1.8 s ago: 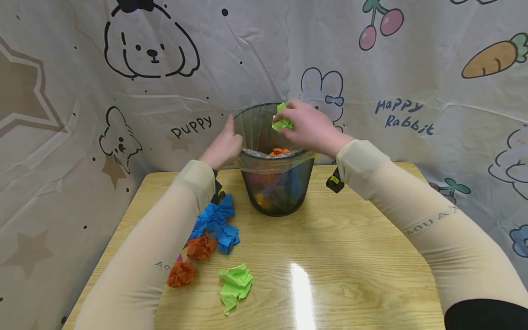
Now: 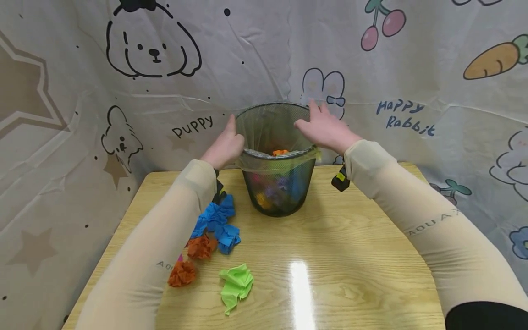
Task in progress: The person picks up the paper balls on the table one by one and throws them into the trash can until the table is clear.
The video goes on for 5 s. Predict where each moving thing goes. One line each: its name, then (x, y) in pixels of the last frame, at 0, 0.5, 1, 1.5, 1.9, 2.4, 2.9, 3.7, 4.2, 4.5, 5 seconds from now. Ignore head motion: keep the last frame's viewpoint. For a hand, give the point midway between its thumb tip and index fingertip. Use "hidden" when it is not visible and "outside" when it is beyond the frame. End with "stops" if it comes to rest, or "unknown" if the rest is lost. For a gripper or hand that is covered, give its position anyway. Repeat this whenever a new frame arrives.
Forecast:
green crumpled paper ball: (237, 285) (237, 285) (237, 285) (237, 285) (237, 285) (237, 285) (237, 285) (237, 285) (237, 285) (244, 290) (248, 284)
left hand: (231, 125) (234, 125) (237, 121) (234, 114) (223, 118) (212, 139) (231, 195) (253, 285) (247, 287) (242, 284) (244, 279)
right hand: (296, 110) (300, 116) (305, 119) (304, 120) (305, 119) (316, 115) stops

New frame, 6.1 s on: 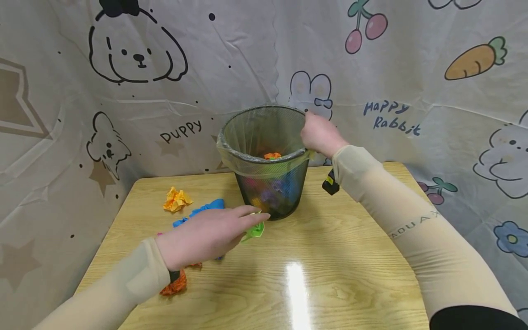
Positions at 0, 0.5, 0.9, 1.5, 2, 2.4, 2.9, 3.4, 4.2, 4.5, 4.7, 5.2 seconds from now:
green crumpled paper ball: (255, 229) (261, 190) (259, 152) (253, 125) (264, 133) (266, 141) (252, 189) stops
left hand: (254, 223) (258, 185) (256, 148) (250, 122) (261, 129) (264, 130) (254, 123) (234, 124) (216, 170) (226, 205) (228, 221) (229, 238)

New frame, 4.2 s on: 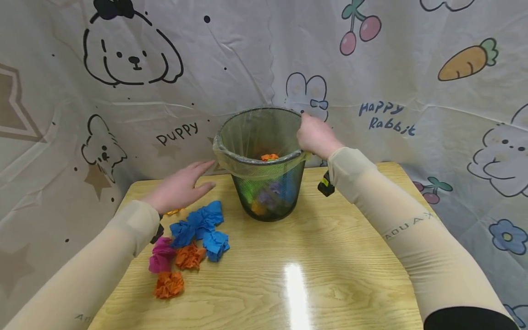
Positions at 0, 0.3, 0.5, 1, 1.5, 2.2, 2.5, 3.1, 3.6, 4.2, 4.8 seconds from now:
blue paper ball: (215, 245) (215, 245) (215, 245) (215, 245) (220, 250) (223, 252) (223, 249) (233, 233) (246, 205) (254, 172) (253, 148)
left hand: (213, 172) (223, 207) (225, 223) (226, 240) (225, 248) (223, 251) (226, 247) (238, 230) (248, 212) (258, 182) (259, 154)

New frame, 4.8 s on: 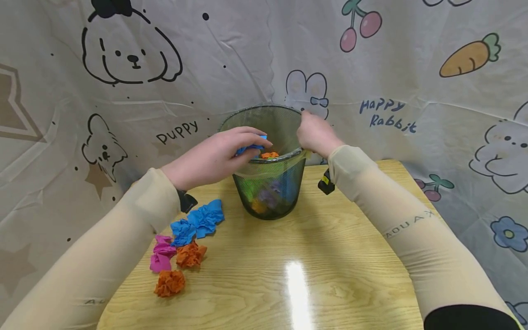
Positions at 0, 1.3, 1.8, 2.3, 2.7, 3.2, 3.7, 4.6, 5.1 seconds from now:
blue paper ball: (252, 147) (251, 138) (263, 188) stops
blue paper ball: (207, 216) (207, 216) (207, 216) (207, 216) (207, 216) (207, 216) (212, 215) (217, 222) (216, 217)
left hand: (259, 153) (260, 137) (250, 128) (217, 133) (199, 150) (208, 189) (215, 213) (218, 220) (217, 213)

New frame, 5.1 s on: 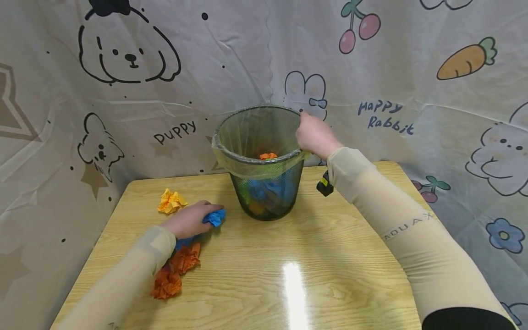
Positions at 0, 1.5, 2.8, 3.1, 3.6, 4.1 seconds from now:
blue paper ball: (214, 218) (188, 181) (181, 132) (186, 124) (208, 116) (234, 113)
left hand: (214, 213) (189, 178) (182, 131) (188, 122) (207, 115) (233, 112)

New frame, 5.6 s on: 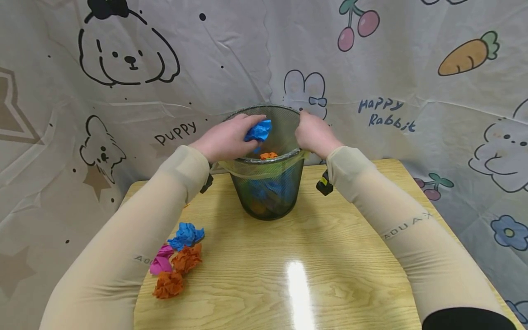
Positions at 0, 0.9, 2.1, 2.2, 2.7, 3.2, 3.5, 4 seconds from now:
blue paper ball: (259, 131) (245, 158) stops
left hand: (257, 132) (249, 121) (204, 134) (202, 140) (197, 159) (193, 177) (190, 182) (178, 188)

